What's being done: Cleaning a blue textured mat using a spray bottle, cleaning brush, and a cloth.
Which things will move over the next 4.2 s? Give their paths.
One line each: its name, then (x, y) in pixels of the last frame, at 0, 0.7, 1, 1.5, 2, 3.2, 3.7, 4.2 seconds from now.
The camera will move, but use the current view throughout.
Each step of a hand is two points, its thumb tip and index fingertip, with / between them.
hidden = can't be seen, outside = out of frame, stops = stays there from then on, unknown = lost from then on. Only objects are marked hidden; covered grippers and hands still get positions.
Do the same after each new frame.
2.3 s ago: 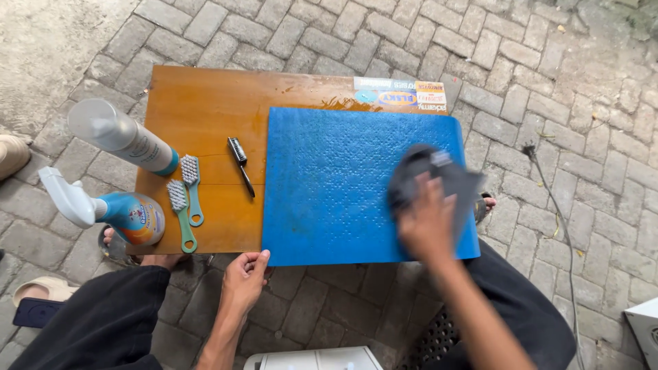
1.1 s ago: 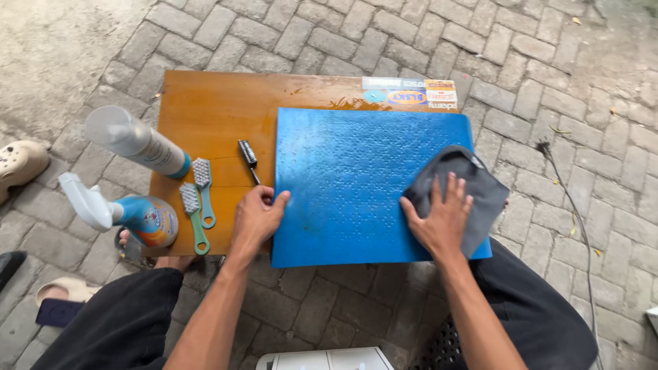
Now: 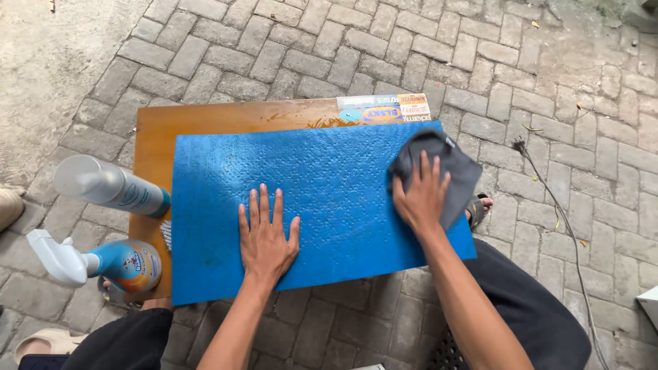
blue textured mat: (314, 208) (315, 210) (313, 206) (307, 205) (313, 200) (290, 3) hidden hidden
dark gray cloth: (436, 177) (407, 149) (442, 170) (400, 240) (481, 221) (509, 222) (514, 221) (532, 226)
left hand: (295, 220)/(276, 191) (288, 221)/(274, 192) (287, 220)/(273, 191) (282, 220)/(269, 193) (342, 233)/(313, 199) outside unknown
right hand: (391, 181)/(412, 158) (363, 163)/(385, 133) (402, 170)/(427, 151) (342, 259)/(376, 222) (470, 222)/(470, 216) (557, 227)/(535, 206) (566, 225)/(543, 203) (573, 231)/(550, 206)

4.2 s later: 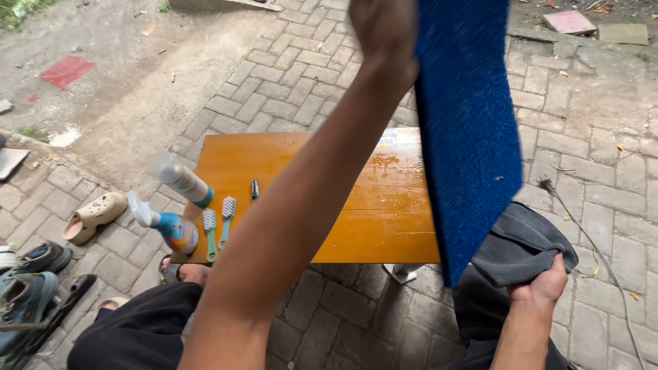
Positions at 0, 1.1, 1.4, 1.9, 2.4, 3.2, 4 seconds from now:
blue textured mat: hidden (344, 200) (340, 197) (330, 191) stops
dark gray cloth: (522, 247) (509, 246) (491, 229) (376, 199) (342, 222) (301, 219) (327, 171)
right hand: (561, 251)/(539, 227) (552, 245)/(531, 222) (550, 238)/(525, 207) (345, 210)/(354, 181) (366, 212)/(359, 205) (298, 222)/(298, 215) (303, 189)/(305, 164)

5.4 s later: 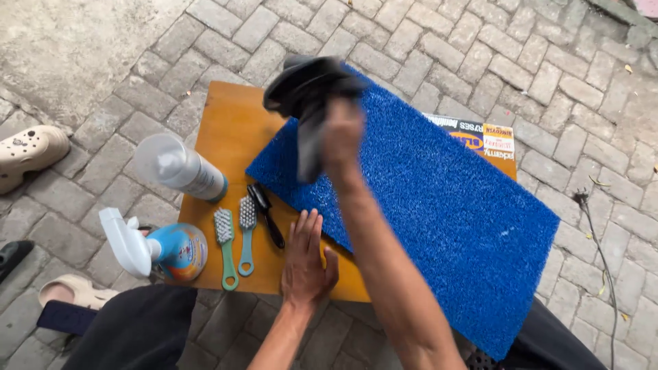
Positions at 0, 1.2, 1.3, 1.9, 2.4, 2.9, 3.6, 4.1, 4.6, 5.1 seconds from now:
dark gray cloth: (311, 103) (365, 122) (341, 146) (382, 79) (352, 137) (414, 273) (409, 259) (520, 262) (473, 258) (547, 287)
right hand: (333, 105)/(328, 86) (341, 109)/(343, 95) (311, 141)/(309, 127) (344, 65)/(354, 64) (328, 139)/(324, 130) (393, 307)/(381, 279) (385, 271)/(389, 246) (534, 258)/(534, 243) (442, 264)/(444, 257) (551, 264)/(556, 260)

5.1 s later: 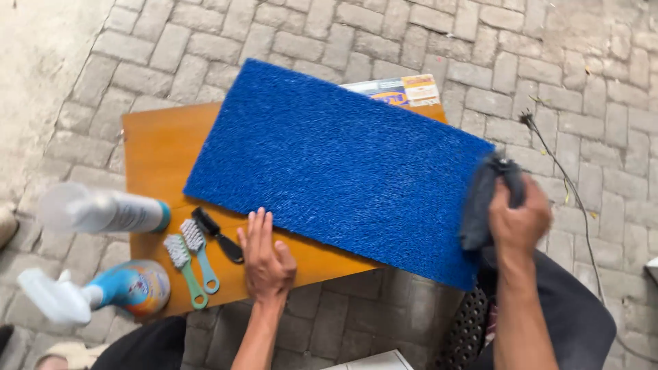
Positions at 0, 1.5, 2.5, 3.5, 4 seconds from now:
dark gray cloth: (490, 203) (311, 179) (287, 81) (417, 295) (400, 162)
left hand: (276, 240)/(264, 212) (272, 240)/(224, 210) (277, 161)/(256, 129) (267, 167)/(247, 136) (269, 162)/(246, 130)
right hand: (487, 182)/(492, 177) (293, 230)/(280, 214) (245, 83)/(240, 66) (424, 306)/(426, 282) (370, 131)/(371, 114)

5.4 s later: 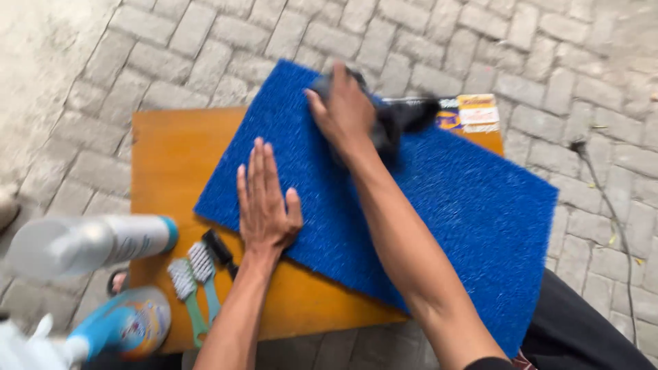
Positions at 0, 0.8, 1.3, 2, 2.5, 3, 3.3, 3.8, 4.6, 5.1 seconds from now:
blue textured mat: (386, 200) (386, 200) (386, 200) (386, 200) (386, 200) (386, 200) (386, 200) (386, 200) (395, 180) (398, 204)
dark gray cloth: (372, 118) (464, 282) (302, 239) (450, 272) (443, 276) (474, 250) (404, 249) outside (120, 114) (158, 185)
left hand: (292, 189)/(263, 146) (267, 200)/(251, 171) (276, 268)/(256, 237) (311, 197)/(280, 170) (321, 222)/(295, 189) (353, 293)/(345, 255) (338, 312)/(324, 281) (334, 357)/(319, 291) (212, 120)/(180, 71) (252, 154)/(237, 138)
right hand: (317, 97)/(339, 72) (437, 243)/(451, 227) (277, 237)/(275, 212) (404, 236)/(403, 206) (473, 249)/(484, 232) (470, 246)/(469, 234) (399, 250)/(395, 231) (483, 296)/(512, 284) (513, 285)/(522, 261) (515, 287)/(516, 283)

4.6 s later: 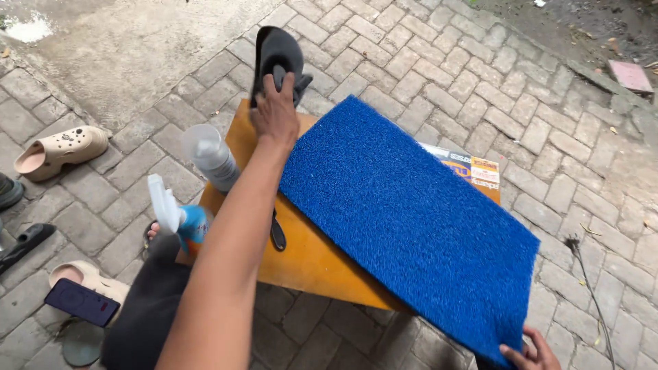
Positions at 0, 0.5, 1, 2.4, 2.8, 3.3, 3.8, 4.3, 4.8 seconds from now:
blue textured mat: (406, 218) (406, 222) (405, 217) (411, 218) (411, 211) (416, 207) (416, 210) (404, 226) (414, 225)
dark gray cloth: (279, 64) (280, 108) stops
black cleaning brush: (276, 226) (276, 226) (276, 226) (276, 226) (276, 226) (281, 222) (279, 217) (297, 231) (431, 288)
left hand: (294, 111)/(288, 76) (305, 150)/(299, 136) (304, 148)/(295, 147) (283, 218)/(262, 210) (279, 217)/(267, 212) (287, 236)/(275, 233) (281, 230)/(273, 232) (296, 250)/(289, 253) (386, 284)/(381, 280)
right hand: (501, 347)/(513, 326) (499, 335)/(502, 338) (505, 326)/(504, 323) (542, 270)/(548, 262) (420, 275)/(427, 251) (374, 267)/(369, 257) (372, 267)/(366, 261) (337, 281)/(335, 272) (417, 294)/(426, 274)

